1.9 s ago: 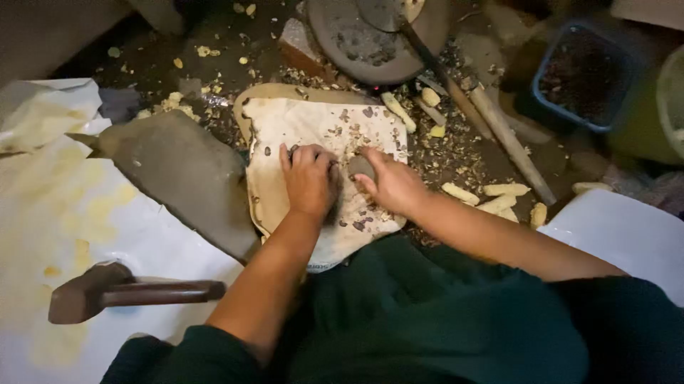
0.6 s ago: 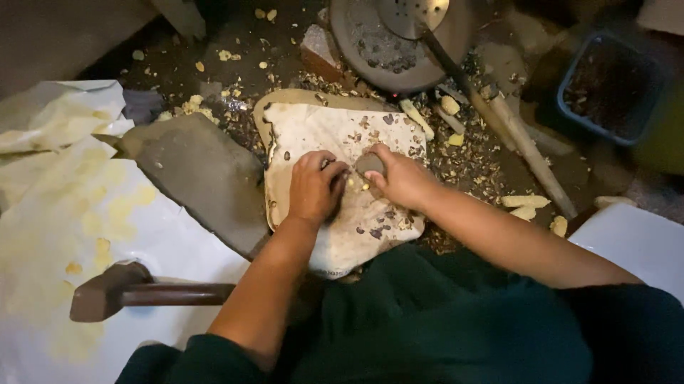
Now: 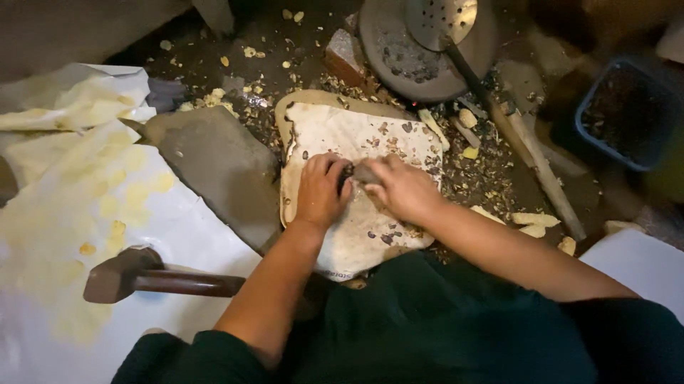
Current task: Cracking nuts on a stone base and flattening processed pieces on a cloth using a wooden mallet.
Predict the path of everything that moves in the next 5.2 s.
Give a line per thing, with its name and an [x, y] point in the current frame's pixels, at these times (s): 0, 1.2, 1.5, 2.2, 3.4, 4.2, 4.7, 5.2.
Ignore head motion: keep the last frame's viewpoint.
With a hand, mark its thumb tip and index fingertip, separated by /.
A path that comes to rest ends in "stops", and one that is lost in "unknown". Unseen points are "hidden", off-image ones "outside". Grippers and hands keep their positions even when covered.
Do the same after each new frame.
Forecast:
round grey stone: [366, 173] [369, 167] [387, 161] [367, 161] [401, 158] [385, 148] [400, 159] [377, 141]
left hand: [348, 183]/[347, 164] [348, 176]/[347, 167] [351, 180]/[349, 167] [346, 181]/[341, 153] [364, 164]/[363, 151] [341, 163]/[338, 158] [364, 151]/[361, 140] [301, 150]/[307, 141]
right hand: [370, 184]/[367, 161] [370, 176]/[368, 151] [385, 172]/[393, 153] [369, 172]/[365, 142] [403, 170]/[407, 146] [384, 160]/[393, 144] [403, 175]/[405, 146] [381, 154]/[383, 127]

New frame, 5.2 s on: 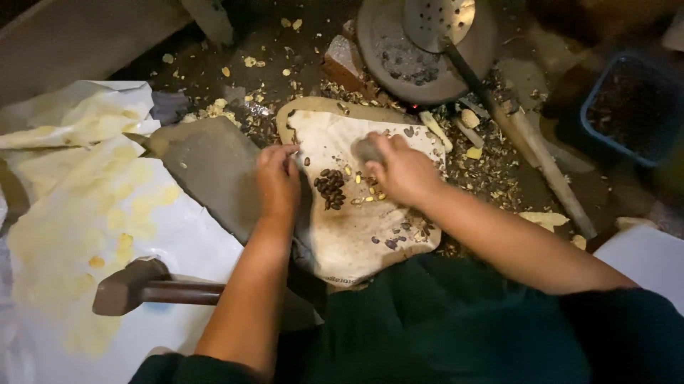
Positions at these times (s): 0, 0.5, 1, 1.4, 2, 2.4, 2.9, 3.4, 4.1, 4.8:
round grey stone: [367, 150] [361, 163] [402, 157] [401, 149] [377, 149] [397, 154] [386, 138] [367, 137] [366, 151] hidden
left hand: [294, 161]/[299, 152] [303, 171]/[308, 162] [336, 159]/[339, 153] [340, 168]/[341, 143] [309, 164]/[313, 158] [323, 172]/[326, 172] [342, 167]/[332, 141] [344, 189]/[331, 158] [345, 186]/[332, 157] [337, 184]/[328, 158]
right hand: [370, 163]/[371, 136] [359, 180]/[361, 150] [400, 172]/[408, 149] [396, 161]/[403, 142] [380, 164]/[387, 145] [400, 169]/[409, 146] [385, 152]/[391, 129] [371, 148]/[376, 125] [360, 152]/[375, 137] [395, 179]/[394, 162]

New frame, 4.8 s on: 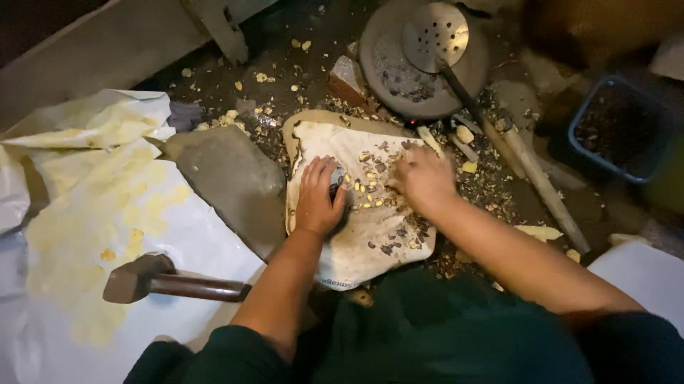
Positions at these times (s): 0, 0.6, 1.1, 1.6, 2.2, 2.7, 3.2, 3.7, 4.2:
handful of yellow kernels: [367, 192] [367, 192] [367, 192] [367, 192] [371, 174] [348, 183] [342, 190] [313, 187] [325, 202]
left hand: [345, 188]/[337, 163] [331, 189]/[328, 168] [354, 205]/[358, 203] [330, 175]/[334, 177] [348, 194]/[356, 185] [337, 178]/[339, 175] [323, 172]/[341, 177] [305, 168]/[314, 167] [321, 183]/[333, 178]
right hand: [400, 184]/[400, 167] [372, 159]/[371, 153] [366, 182]/[361, 177] [375, 204]/[373, 205] [375, 180]/[370, 181] [372, 205]/[368, 197] [348, 173]/[344, 171] [368, 165]/[363, 169] [367, 211]/[370, 203]

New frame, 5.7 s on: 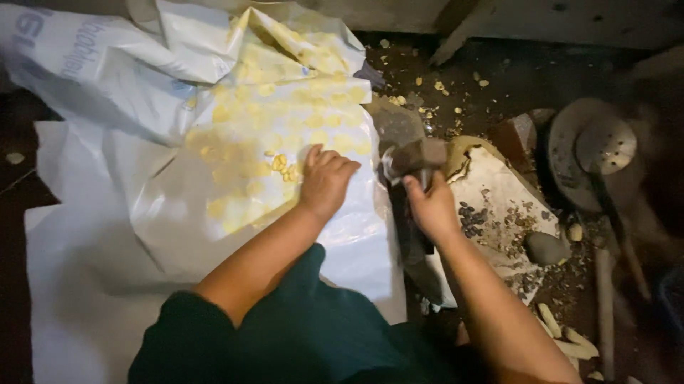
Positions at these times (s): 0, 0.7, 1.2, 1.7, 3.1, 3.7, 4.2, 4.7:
brown mallet: [417, 162] [383, 149] [383, 156] [390, 155] [406, 146] [350, 163] [349, 172] [327, 193]
left hand: [354, 169]/[358, 168] [290, 168]/[290, 158] [285, 169]/[289, 159] [339, 181]/[342, 176] [330, 188]/[327, 181] [267, 181]/[262, 169] [307, 192]/[303, 187] [279, 186]/[248, 158]
right hand: [406, 181]/[421, 185] [371, 172]/[388, 172] [373, 179]/[391, 180] [376, 176]/[392, 180] [384, 173]/[386, 195] [348, 190]/[366, 187] [343, 201]/[363, 198] [331, 218]/[349, 203]

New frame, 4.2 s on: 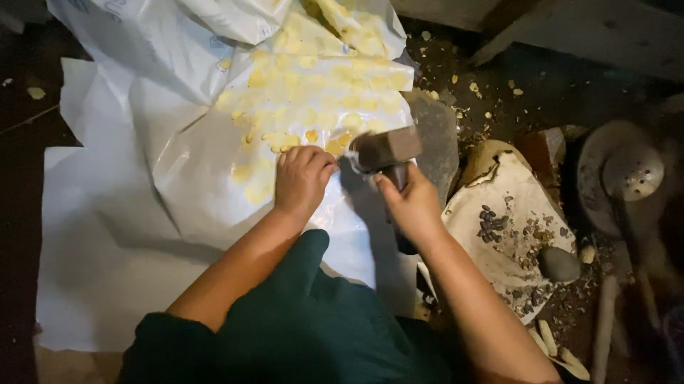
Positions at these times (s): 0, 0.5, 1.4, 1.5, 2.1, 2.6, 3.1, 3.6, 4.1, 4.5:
brown mallet: [388, 155] [354, 172] [385, 177] [388, 196] [392, 200] [463, 111] [368, 151] [363, 157] [372, 159] [359, 148]
white plastic sheet with yellow patches: [283, 133] [293, 133] [299, 122] [302, 115] [290, 136] stops
left hand: [335, 168]/[333, 162] [308, 156]/[283, 122] [325, 136]/[309, 109] [321, 132]/[311, 111] [309, 170]/[304, 164] [349, 162]/[342, 154] [294, 161]/[288, 143] [307, 170]/[313, 163] [322, 169]/[323, 144] [285, 174]/[280, 162]
right hand: [374, 182]/[391, 184] [352, 198]/[370, 187] [378, 198]/[398, 200] [379, 215]/[400, 218] [383, 219]/[404, 218] [428, 144]/[421, 174] [362, 174]/[383, 164] [360, 179]/[380, 172] [368, 190]/[374, 182] [357, 177]/[378, 165]

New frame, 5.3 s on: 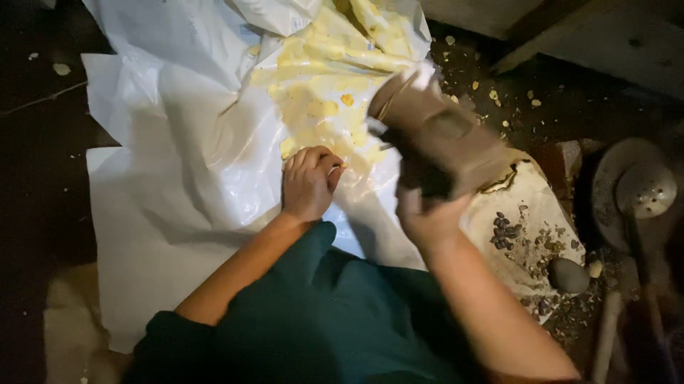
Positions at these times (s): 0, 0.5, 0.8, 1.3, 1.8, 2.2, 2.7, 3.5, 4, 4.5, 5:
brown mallet: [438, 144] [370, 150] [359, 172] [374, 167] [351, 147] [335, 166] [317, 191] [326, 184] [338, 178] [383, 175] [405, 190]
white plastic sheet with yellow patches: [315, 123] [315, 123] [315, 123] [315, 123] [315, 123] [315, 123] [315, 123] [315, 123] [331, 125] [328, 129] [354, 111]
left hand: [344, 168]/[339, 166] [296, 165]/[291, 157] [304, 164]/[299, 162] [329, 179]/[321, 171] [284, 157]/[288, 150] [294, 180]/[301, 166] [278, 175]/[278, 154] [272, 170]/[276, 149] [289, 169]/[275, 136] [256, 111]/[255, 94] [252, 91]/[253, 82]
right hand: [407, 173]/[414, 174] [367, 177]/[386, 169] [360, 198]/[379, 188] [355, 188]/[350, 188] [352, 178]/[373, 162] [339, 191]/[358, 179] [328, 216]/[343, 196] [334, 213]/[351, 191] [341, 207]/[356, 191] [376, 201]/[394, 192] [530, 227]/[503, 232]

